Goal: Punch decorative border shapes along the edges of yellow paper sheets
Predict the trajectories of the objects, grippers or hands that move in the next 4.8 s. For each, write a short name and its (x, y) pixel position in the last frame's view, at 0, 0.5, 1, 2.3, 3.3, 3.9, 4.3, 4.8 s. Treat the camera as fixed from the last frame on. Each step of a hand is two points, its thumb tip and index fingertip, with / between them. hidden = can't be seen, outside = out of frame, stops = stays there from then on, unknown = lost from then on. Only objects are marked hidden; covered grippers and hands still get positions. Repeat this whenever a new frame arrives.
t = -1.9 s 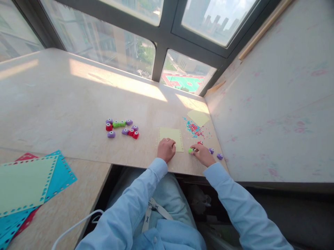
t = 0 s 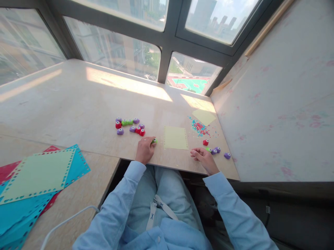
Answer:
green craft punch: (154, 141) (153, 140) (157, 141) (160, 142) (157, 142) (160, 144) stops
yellow paper sheet with punched edges: (176, 138) (176, 138) (176, 138) (169, 134) (171, 135) (171, 136) (172, 136) (179, 136)
left hand: (153, 143)/(156, 138) (153, 140)/(151, 134) (160, 143)/(159, 139) (162, 144)/(161, 139) (162, 139)/(161, 140) (161, 132)/(163, 135) (169, 129)/(170, 133) (165, 133)/(166, 133)
right hand: (191, 151)/(192, 151) (191, 149)/(191, 149) (189, 144)/(190, 142) (170, 151)/(171, 146) (176, 145)/(174, 145) (186, 139)/(185, 139) (184, 137)/(184, 139) (186, 141)/(186, 140)

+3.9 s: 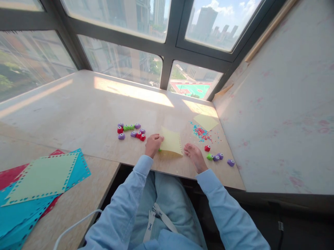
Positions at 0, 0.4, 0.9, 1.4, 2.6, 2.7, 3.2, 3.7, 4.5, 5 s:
yellow paper sheet with punched edges: (171, 142) (172, 141) (180, 141) (178, 142) (175, 142) stops
left hand: (162, 137)/(163, 140) (169, 135)/(170, 138) (165, 138)/(166, 138) (158, 150)/(162, 146) (161, 150)/(162, 145) (161, 149)/(162, 145) (161, 146)/(162, 142) (161, 149)/(163, 147) stops
right hand: (186, 144)/(185, 144) (185, 143)/(185, 144) (187, 146)/(187, 146) (184, 146)/(184, 145) (182, 145)/(181, 144) (182, 144)/(181, 144) (177, 150)/(176, 143) (174, 153)/(172, 148) stops

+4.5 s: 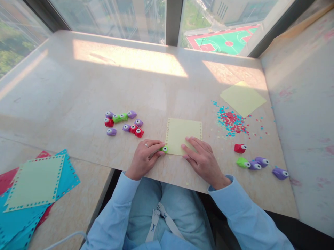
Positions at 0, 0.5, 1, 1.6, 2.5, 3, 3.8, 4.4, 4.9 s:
green craft punch: (164, 149) (165, 150) (165, 150) (166, 152) (168, 150) (164, 149) (160, 150) (155, 147) (186, 163)
left hand: (163, 151)/(167, 145) (165, 154)/(167, 147) (164, 152)/(164, 143) (169, 144)/(164, 143) (169, 146)/(164, 146) (172, 146)/(163, 145) (166, 143)/(161, 144) (162, 151)/(159, 145) (192, 168)/(187, 163)
right hand: (185, 156)/(181, 147) (184, 156)/(182, 147) (188, 154)/(185, 145) (220, 149)/(214, 145) (217, 149)/(210, 146) (208, 152)/(202, 147) (205, 152)/(199, 149) (209, 151)/(203, 147) (205, 180)/(201, 164)

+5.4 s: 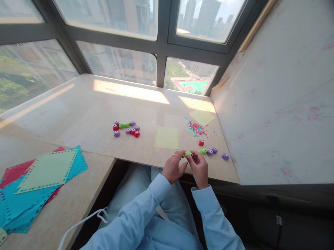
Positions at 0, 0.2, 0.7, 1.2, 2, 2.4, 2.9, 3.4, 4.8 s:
green craft punch: (188, 153) (201, 156) (210, 158) stops
yellow paper sheet with punched edges: (167, 138) (167, 138) (167, 138) (167, 138) (167, 138) (167, 137) (167, 136) (173, 143) (165, 147)
red craft punch: (137, 134) (137, 134) (137, 134) (137, 134) (137, 134) (137, 134) (137, 134) (137, 134) (142, 141)
left hand: (186, 163)/(187, 153) (179, 160)/(181, 153) (135, 147)/(136, 144) (139, 139)/(137, 133) (160, 147)/(160, 145) (160, 145)/(160, 144) (165, 145)/(165, 145) (173, 152)/(172, 151) (142, 142)/(143, 138)
right hand: (188, 155)/(190, 152) (201, 158)/(201, 153) (210, 158)/(212, 154) (200, 166)/(201, 161) (178, 155)/(178, 148) (175, 152)/(177, 145) (175, 142)/(174, 143) (179, 147)/(180, 145) (174, 141)/(172, 142)

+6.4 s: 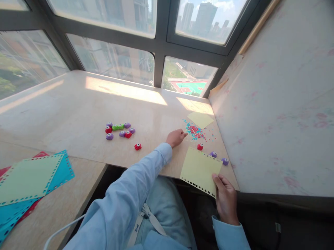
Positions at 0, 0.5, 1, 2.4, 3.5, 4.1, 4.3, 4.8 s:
yellow paper sheet with punched edges: (201, 171) (194, 172) (193, 170) (166, 156) (163, 153) (162, 155) stops
red craft punch: (138, 147) (138, 147) (138, 147) (140, 146) (146, 144) stops
left hand: (187, 134)/(183, 136) (162, 157)/(163, 155) (177, 151)/(176, 147) (139, 146)/(142, 142) (143, 146)/(147, 140) stops
right hand: (213, 175)/(213, 173) (205, 174)/(205, 173) (205, 172)/(204, 171) (177, 151)/(175, 153) (173, 149)/(172, 151) (173, 151)/(171, 153) (172, 151)/(170, 153) (174, 150)/(176, 147)

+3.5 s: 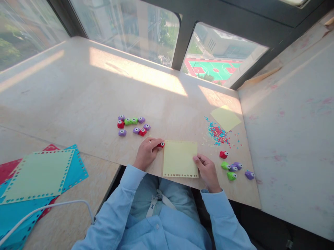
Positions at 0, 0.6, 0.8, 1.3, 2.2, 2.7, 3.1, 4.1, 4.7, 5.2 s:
yellow paper sheet with punched edges: (181, 158) (180, 160) (179, 161) (179, 162) (177, 162) (178, 163) (178, 163) (177, 161) (175, 161) (173, 160)
left hand: (158, 146)/(164, 141) (159, 147)/(164, 141) (161, 147)/(164, 141) (161, 145)/(165, 140) (163, 144)/(163, 135) (167, 136)/(161, 141) (168, 139)/(161, 141) (169, 141)/(162, 143) (167, 136)/(163, 141) (166, 134)/(163, 139)
right hand: (194, 157)/(190, 155) (194, 159)/(189, 158) (194, 160)/(188, 158) (196, 159)/(196, 153) (183, 161)/(181, 154) (191, 158)/(187, 152) (193, 156)/(189, 153) (190, 158)/(185, 155) (188, 158)/(183, 155) (187, 159)/(183, 156)

